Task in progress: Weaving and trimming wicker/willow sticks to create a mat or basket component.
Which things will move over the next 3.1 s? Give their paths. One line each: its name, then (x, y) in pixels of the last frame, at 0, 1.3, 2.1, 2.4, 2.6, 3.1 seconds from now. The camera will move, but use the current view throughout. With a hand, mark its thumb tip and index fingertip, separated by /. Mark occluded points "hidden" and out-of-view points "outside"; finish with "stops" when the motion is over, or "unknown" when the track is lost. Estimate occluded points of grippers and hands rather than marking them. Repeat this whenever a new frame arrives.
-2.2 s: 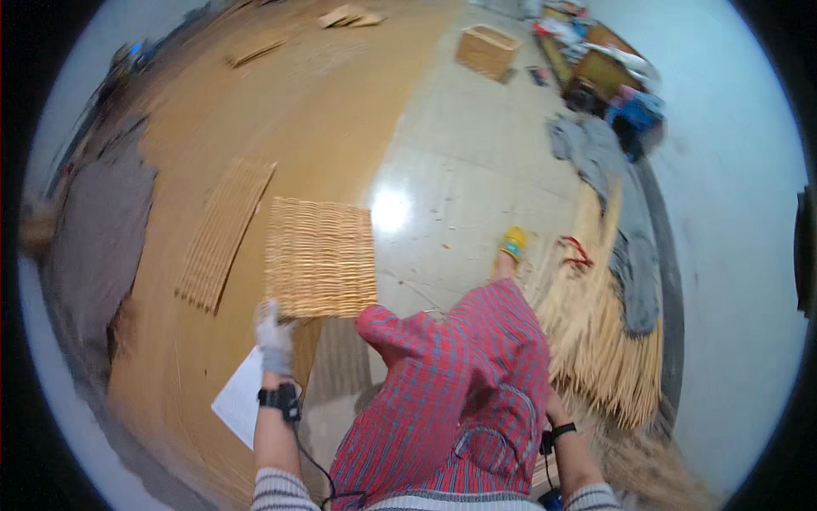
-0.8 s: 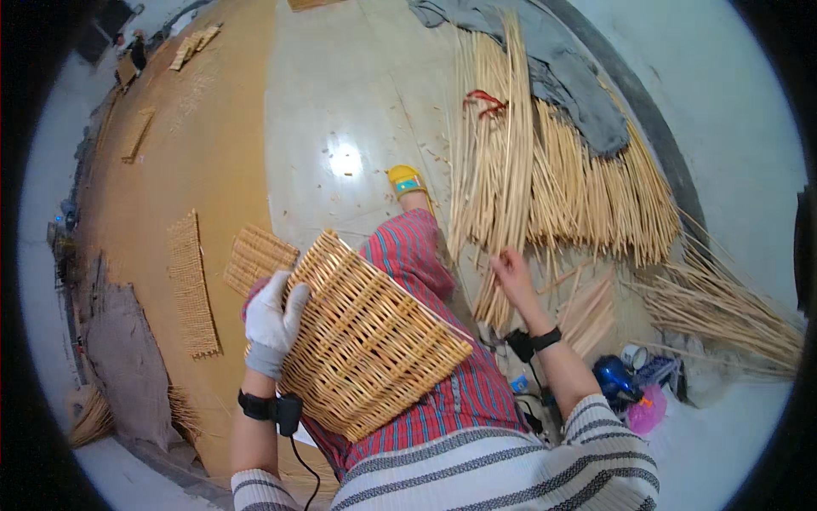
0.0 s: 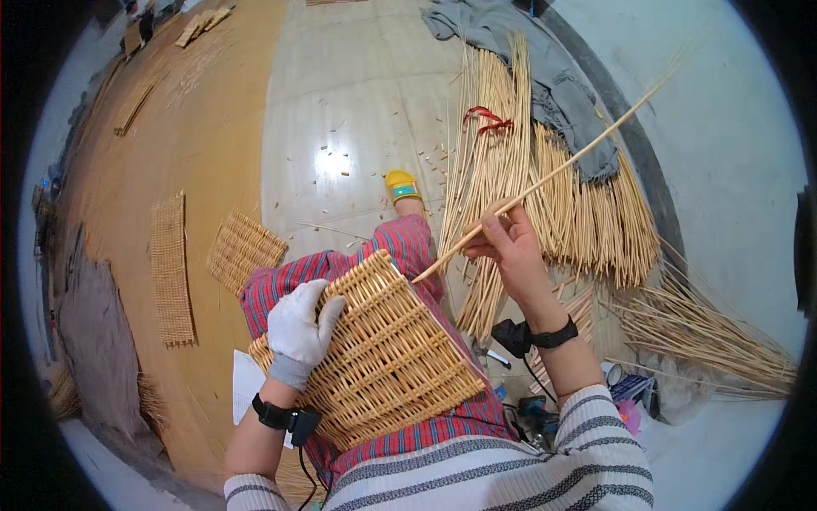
long willow stick: (562, 166) (527, 142) (556, 200) (547, 209) (546, 250) (523, 222)
right hand: (488, 215)/(485, 212) (438, 250)/(412, 246) (457, 272)/(447, 267) (446, 269)/(446, 263) (448, 280)/(444, 274) (430, 291)/(442, 281)

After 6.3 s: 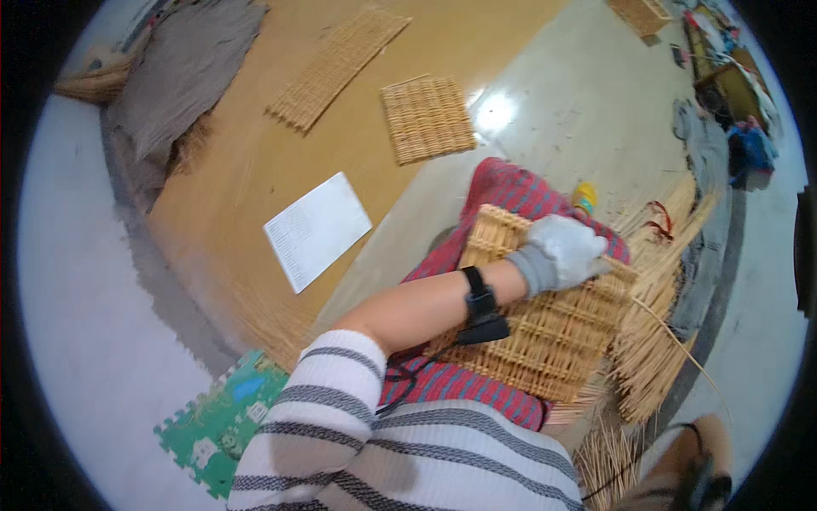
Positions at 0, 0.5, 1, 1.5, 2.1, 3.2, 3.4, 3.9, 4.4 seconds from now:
woven wicker panel: (543, 307) (550, 302) (562, 325) (561, 326) (558, 321) (561, 326) (557, 322) (574, 333) (573, 320)
long willow stick: (689, 355) (689, 322) (693, 336) (694, 343) (688, 337) (692, 341) (691, 338) (698, 345) (710, 323)
left hand: (603, 270)/(582, 258) (585, 246)/(575, 232) (597, 299)/(623, 296) (590, 323)/(623, 311) (572, 351)/(601, 345) (590, 327)/(608, 331) (594, 323)/(607, 327) (611, 312)/(635, 310) (608, 298)/(619, 302)

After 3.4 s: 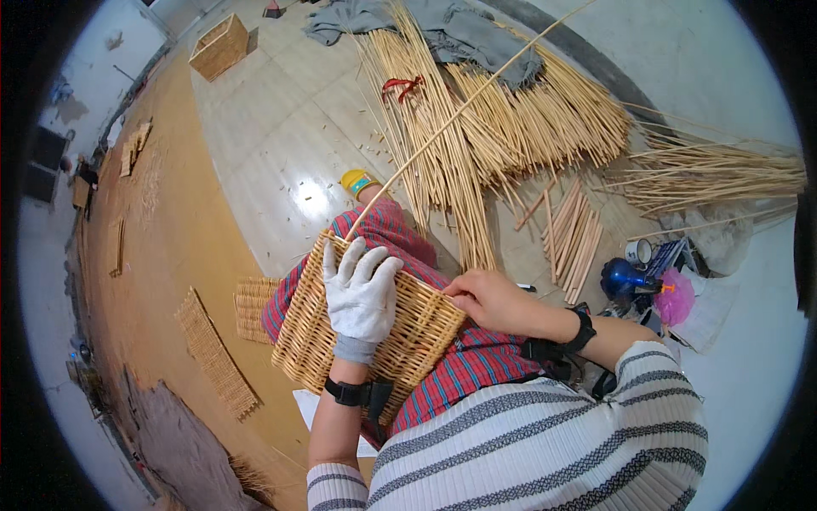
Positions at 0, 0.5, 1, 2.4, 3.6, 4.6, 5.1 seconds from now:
woven wicker panel: (368, 326) (368, 324) (359, 320) (351, 320) (351, 322) (341, 323) (346, 303)
long willow stick: (457, 112) (455, 112) (433, 85) (406, 105) (355, 153) (390, 129) (421, 120)
long willow stick: hidden hidden hidden (448, 160) (403, 121) (420, 125) (441, 116)
left hand: (388, 278)/(396, 263) (358, 278)/(355, 252) (354, 268)/(363, 253) (311, 298)/(278, 285) (344, 278)/(297, 266) (345, 282)/(296, 262) (345, 280)/(295, 255)
right hand: (453, 307)/(445, 295) (453, 328)/(436, 282) (447, 325)/(414, 269) (450, 230)/(446, 217) (401, 157)/(399, 150) (414, 191)/(400, 192) (394, 235)/(385, 236)

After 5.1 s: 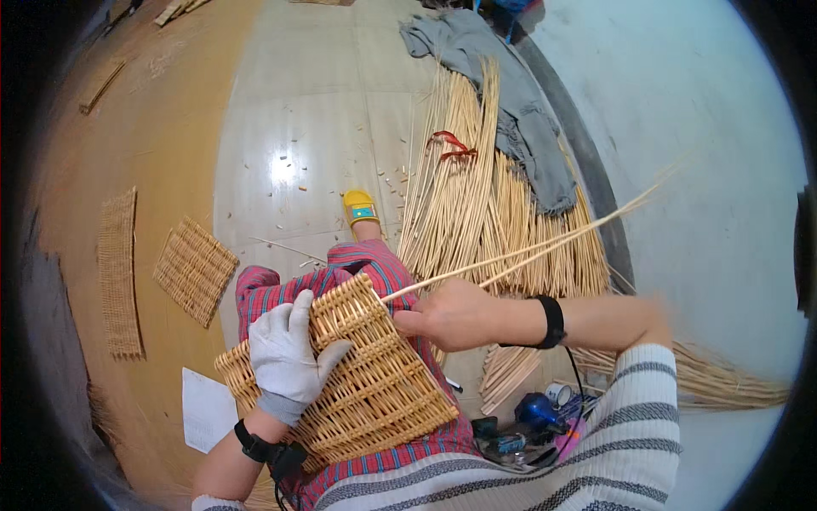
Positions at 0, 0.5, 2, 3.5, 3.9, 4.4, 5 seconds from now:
long willow stick: (523, 250) (429, 256) hidden (390, 167) (398, 168) (394, 171) (395, 174)
long willow stick: (536, 255) hidden hidden (397, 175) (406, 177) (402, 182) (404, 185)
red-handled pruning shears: hidden hidden hidden (419, 383) (416, 401) (402, 336) (401, 339)
left hand: (346, 344)/(305, 289) (326, 337)/(290, 292) unknown
right hand: (422, 329)/(413, 324) (396, 321)/(402, 314) (447, 318)/(458, 307) (429, 389)/(442, 374) (416, 414)/(419, 409) (390, 347)/(409, 343) (390, 346)/(409, 344)

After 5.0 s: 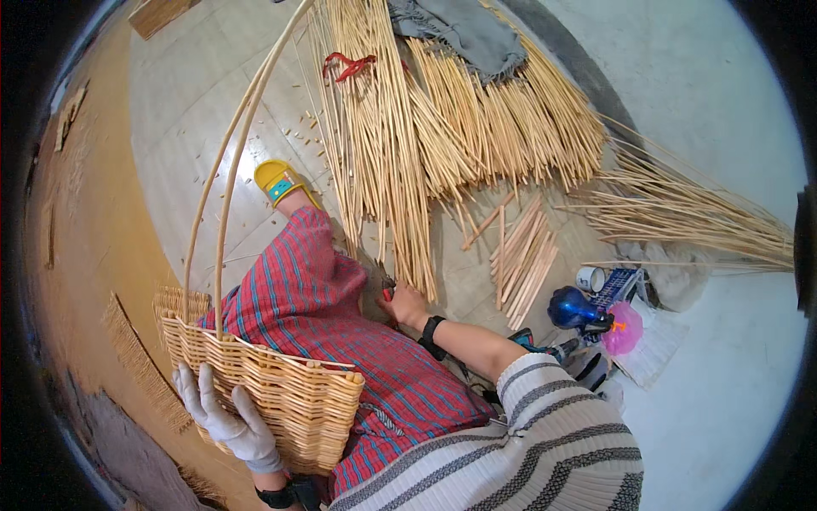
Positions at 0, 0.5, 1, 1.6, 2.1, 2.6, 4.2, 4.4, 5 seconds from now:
long willow stick: (220, 156) (236, 128) (244, 122) (245, 124) (248, 128) (245, 127) (244, 135) (272, 127) (282, 101)
long willow stick: (237, 158) (248, 133) (255, 126) (259, 129) (263, 133) (257, 132) (258, 145) (295, 131) (306, 95)
long willow stick: hidden hidden hidden hidden hidden hidden (437, 121) (434, 132) (409, 246)
red-handled pruning shears: (387, 286) (421, 285) (489, 185) (490, 199) (473, 200) (488, 234) (474, 342) stops
left hand: (231, 390)/(201, 366) (227, 390)/(200, 365) (228, 389)/(200, 366) (228, 389)/(200, 366) (230, 390)/(201, 366) (229, 389)/(200, 363) (229, 392)/(200, 364) (242, 393)/(210, 369) (247, 378)/(206, 359)
right hand: (376, 300)/(400, 287) (417, 296)/(426, 291) (486, 195)/(505, 183) (496, 213)/(507, 202) (471, 211)/(489, 205) (488, 244)/(499, 235) (491, 163)/(492, 161) (473, 163)/(475, 166) (402, 289)/(393, 280)

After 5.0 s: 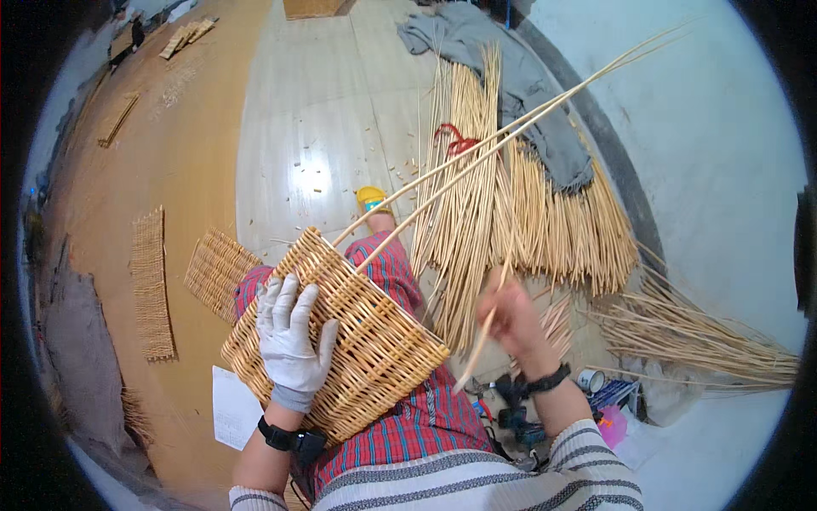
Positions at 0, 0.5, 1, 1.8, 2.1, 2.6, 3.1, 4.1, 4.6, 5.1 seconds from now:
long willow stick: (472, 148) (459, 150) (458, 152) (483, 163) (471, 157) (456, 167) (453, 162) (455, 149) (443, 160) (431, 168)
long willow stick: (488, 153) (479, 150) (471, 163) (507, 173) (487, 162) (477, 173) (471, 173) (467, 160) (456, 172) (450, 173)
long willow stick: (506, 268) (528, 199) (491, 179) (460, 185) (476, 182) (479, 169) (486, 189) (488, 191) (475, 194) (475, 193)
long willow stick: hidden hidden hidden hidden hidden hidden hidden hidden (584, 295) (564, 223)
left hand: (325, 323)/(308, 287) (328, 326)/(310, 293) (328, 330)/(311, 295) (335, 330)/(317, 291) (333, 322)/(315, 288) (335, 324)/(318, 292) (333, 328)/(318, 294) (318, 323)/(308, 292) (350, 324)/(354, 288) (381, 325)/(386, 282)
right hand: (492, 294)/(484, 289) (469, 231)/(470, 233) (447, 219)/(447, 221) (412, 249)/(413, 246) (409, 257)/(411, 262) (401, 318)/(399, 287) (413, 279)/(422, 270) (464, 312)/(474, 313) (508, 384)/(511, 356) (496, 264)/(494, 264)

